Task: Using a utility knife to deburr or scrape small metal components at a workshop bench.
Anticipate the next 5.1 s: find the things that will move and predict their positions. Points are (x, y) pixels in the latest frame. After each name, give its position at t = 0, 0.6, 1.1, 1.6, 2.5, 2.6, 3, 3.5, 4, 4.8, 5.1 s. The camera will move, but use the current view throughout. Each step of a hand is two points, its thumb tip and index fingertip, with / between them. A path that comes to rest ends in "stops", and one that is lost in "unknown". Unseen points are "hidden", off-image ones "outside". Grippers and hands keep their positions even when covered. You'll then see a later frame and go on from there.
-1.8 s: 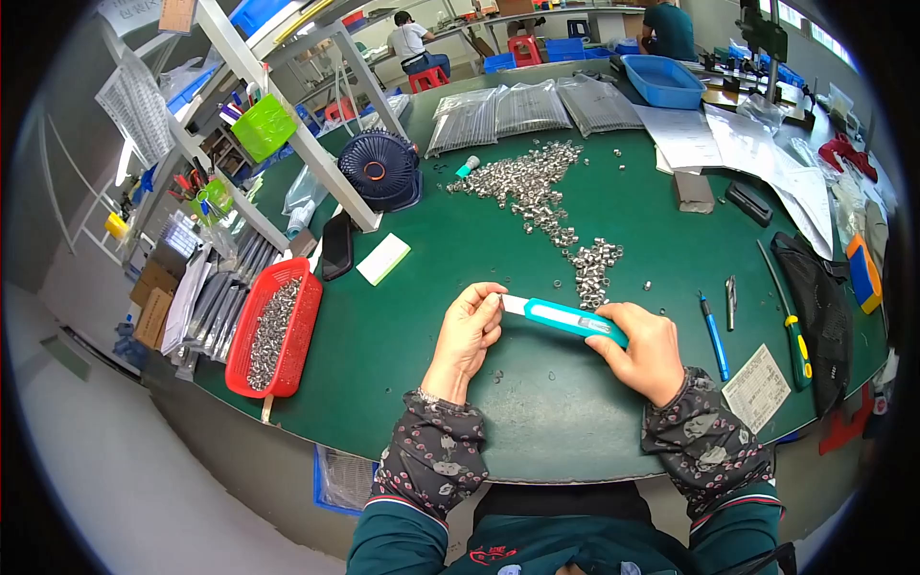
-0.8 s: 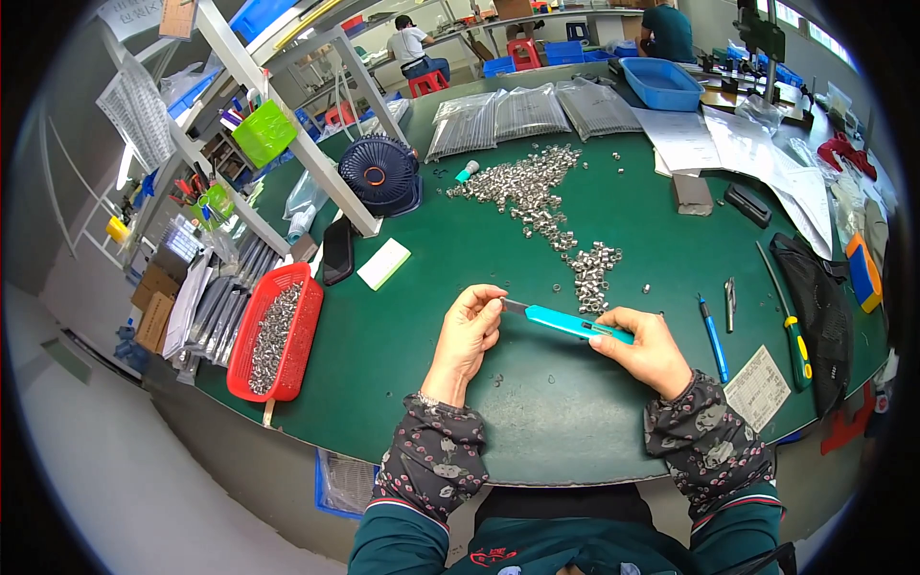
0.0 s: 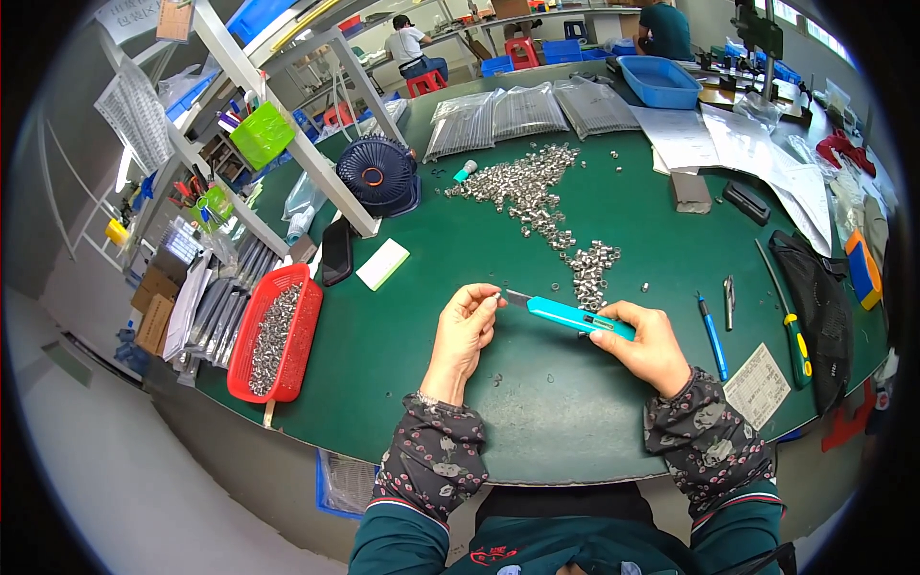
teal utility knife: (571, 316) (571, 322) (601, 267) (596, 270) (565, 326) (566, 327) (566, 324) (565, 325) (563, 323) (565, 331) (565, 333)
small metal component: (553, 286) (553, 286) (553, 286) (536, 292) (500, 304) (501, 305) (499, 308) (499, 311) (498, 310) (496, 313) (497, 324)
left hand: (493, 298)/(495, 288) (503, 308)/(505, 297) (527, 298)/(524, 296) (540, 280)/(534, 279) (493, 304)/(498, 297) (493, 303)/(500, 300) (490, 302)/(501, 306) (489, 299)/(500, 313) (486, 297)/(498, 320) (485, 294)/(496, 320) (491, 301)/(493, 330)
right hand: (594, 339)/(599, 321) (596, 343)/(602, 331) (620, 299)/(627, 283) (613, 301)/(621, 284) (589, 342)/(591, 333) (590, 343)/(593, 332) (595, 343)/(597, 323) (596, 342)/(600, 319) (597, 339)/(603, 313) (591, 349)/(593, 327) (595, 348)/(597, 328)

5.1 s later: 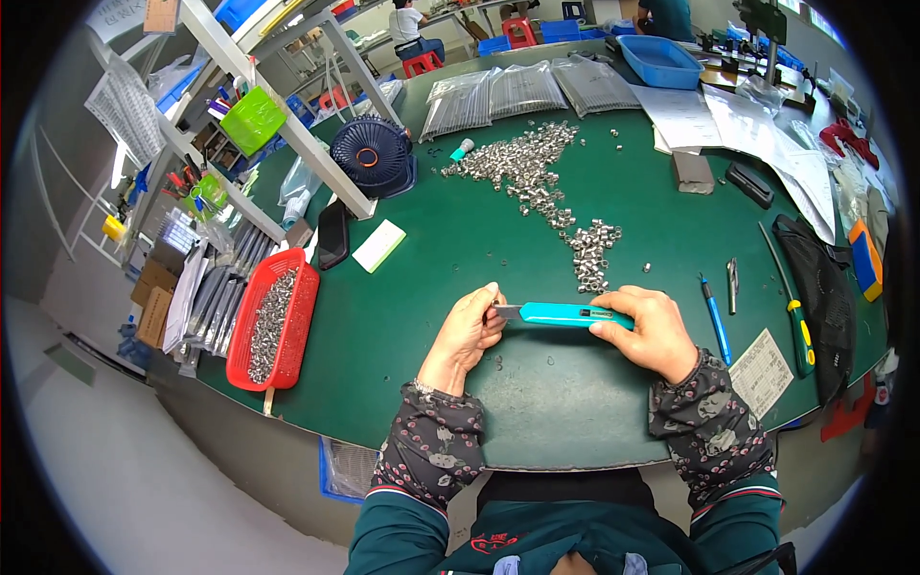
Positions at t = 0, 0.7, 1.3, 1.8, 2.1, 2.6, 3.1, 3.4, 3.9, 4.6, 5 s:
teal utility knife: (566, 315) (569, 312) (571, 300) (568, 303) (570, 304) (578, 274) (575, 295) (571, 303) stops
small metal component: (496, 306) (504, 317) (499, 296) (495, 287) stops
left hand: (490, 282)/(492, 312) (505, 298)/(494, 322) (488, 280)/(498, 300) (487, 284)/(492, 281) (493, 286)/(497, 285) (487, 282)/(496, 285) (489, 282)/(496, 275) (492, 288)/(498, 281) (489, 283)/(500, 289) (488, 283)/(496, 275) (496, 288)/(502, 279)
right hand: (597, 330)/(599, 310) (613, 324)/(610, 293) (613, 314)/(613, 288) (598, 322)/(599, 297) (600, 321)/(601, 298) (616, 301)/(623, 272) (601, 316)/(611, 293) (598, 323)/(602, 300) (599, 322)/(607, 293) (598, 319)/(604, 294) (596, 323)/(602, 303)

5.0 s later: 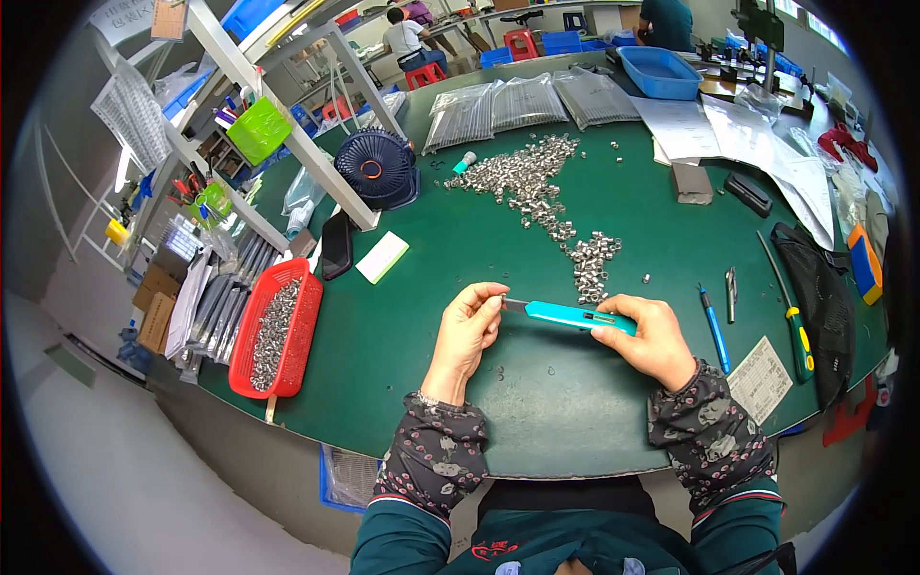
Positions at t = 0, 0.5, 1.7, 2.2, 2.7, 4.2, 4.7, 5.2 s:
teal utility knife: (571, 315) (582, 286) (584, 276) (573, 307) (569, 313) (575, 312) (581, 293) (578, 299)
small metal component: hidden hidden (536, 294) (498, 288) (500, 291) (508, 297) (500, 295) (497, 291)
left hand: (498, 298)/(504, 290) (499, 301)/(506, 296) (532, 295)/(534, 292) (490, 290)/(494, 285) (493, 290)/(497, 287) (503, 299)/(509, 290) (494, 296)/(502, 289) (491, 293)/(496, 282)
right hand: (596, 333)/(602, 313) (614, 315)/(624, 287) (612, 306)/(622, 277) (599, 331)/(604, 307) (597, 335)/(599, 312) (602, 332)/(607, 307) (615, 319)/(617, 290) (608, 323)/(610, 294)

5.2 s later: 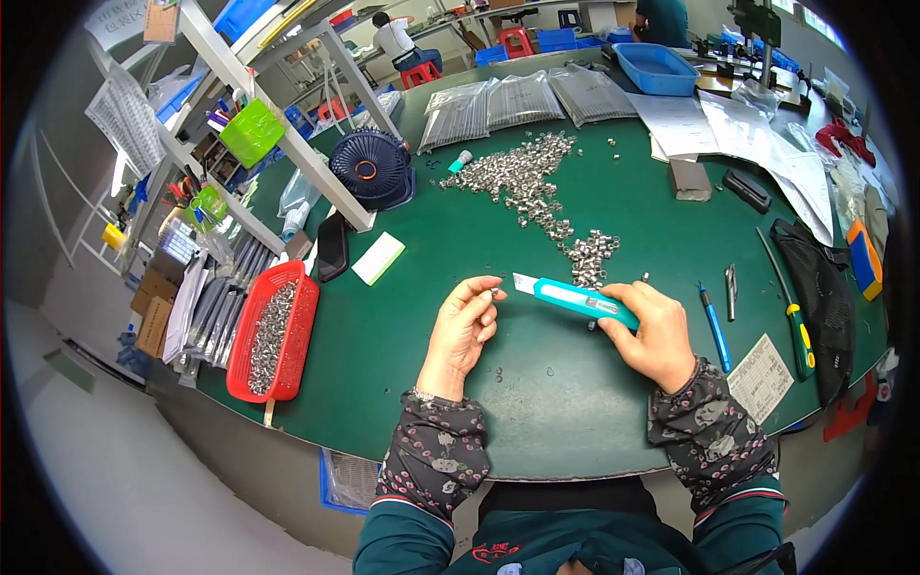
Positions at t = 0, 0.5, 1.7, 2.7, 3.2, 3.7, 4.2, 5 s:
teal utility knife: (576, 299) (571, 309) (570, 313) (574, 299) (570, 313) (598, 255) (592, 262) (570, 310)
small metal component: hidden hidden hidden hidden hidden hidden (572, 308) (497, 287)
left hand: (488, 294)/(494, 282) (496, 293)/(497, 282) (496, 292)/(499, 286) (488, 285)/(498, 284) (493, 291)/(497, 284) (511, 300)/(516, 299) (571, 314)/(566, 309) (486, 285)/(495, 284)
right hand: (607, 322)/(609, 294) (601, 332)/(601, 303) (600, 331)/(598, 309) (604, 324)/(604, 294) (600, 334)/(597, 308) (621, 288)/(627, 264) (615, 295)/(621, 267) (598, 333)/(597, 307)

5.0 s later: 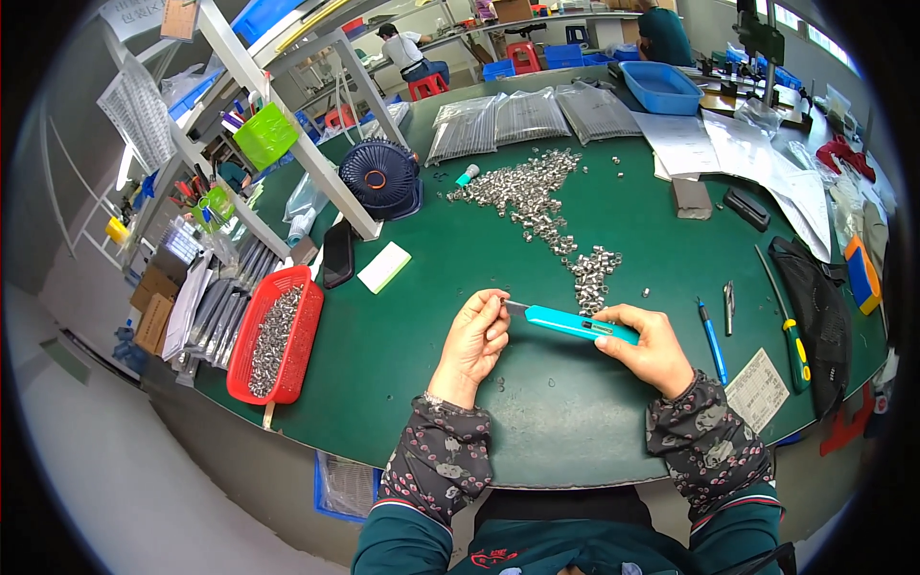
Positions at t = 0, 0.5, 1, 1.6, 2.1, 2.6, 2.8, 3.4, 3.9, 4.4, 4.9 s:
teal utility knife: (572, 323) (577, 313) (573, 325) (571, 324) (571, 324) (571, 325) (569, 326) (569, 331) (564, 326) (573, 322) (578, 298)
small metal component: (502, 299) (499, 297) (504, 300) (502, 303) (500, 306) (502, 309) (501, 310) (499, 324) (502, 325) (498, 298) (497, 296)
left hand: (491, 298)/(500, 297) (495, 294)/(501, 290) (495, 298)/(503, 292) (495, 296)/(505, 298) (491, 295)/(505, 301) (491, 292)/(506, 307) (489, 291)/(504, 310) (496, 301)/(495, 327) (502, 304)/(495, 330) (490, 297)/(496, 292) (491, 295)/(500, 294)
right hand: (599, 346)/(598, 321) (603, 338)/(605, 310) (598, 345)/(599, 320) (599, 343)/(598, 321) (599, 342)/(600, 317) (600, 342)/(601, 316) (600, 343)/(601, 317) (601, 347)/(602, 321) (610, 340)/(606, 312) (600, 342)/(603, 320) (609, 330)/(616, 302)

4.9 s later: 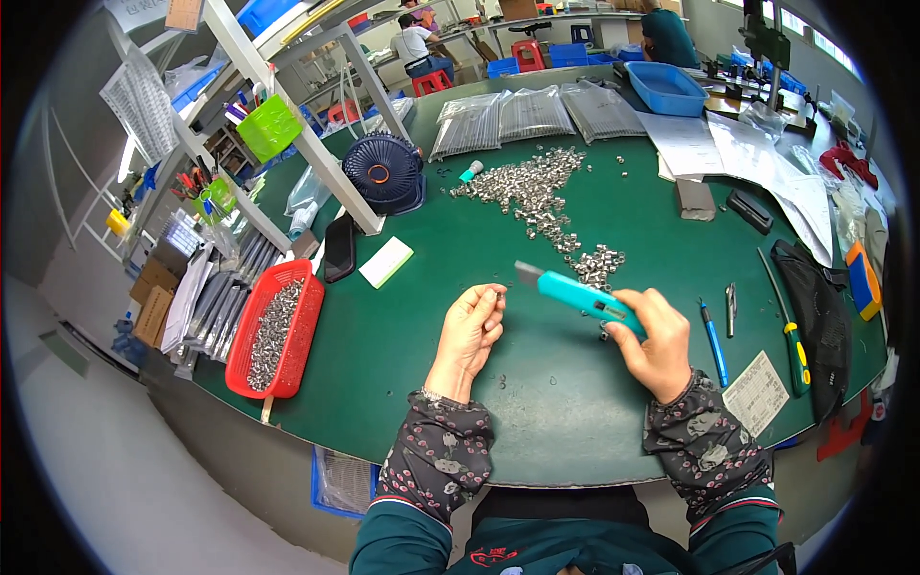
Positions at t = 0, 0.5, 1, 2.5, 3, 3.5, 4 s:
teal utility knife: (581, 296) (578, 314) (572, 322) (579, 318) (602, 271) (600, 272) (593, 279)
small metal component: hidden hidden hidden hidden hidden (573, 309) (543, 298)
left hand: (492, 292)/(502, 291) (491, 291)/(501, 289) (496, 294)/(504, 293) (507, 303)/(510, 293) (501, 303)/(503, 299) (570, 316)/(561, 309) (540, 302)/(538, 299)
right hand: (611, 329)/(619, 301) (606, 334)/(615, 307) (601, 340)/(601, 330) (607, 338)/(610, 319) (625, 307)/(637, 281) (623, 307)/(637, 281) (616, 311)/(628, 285)

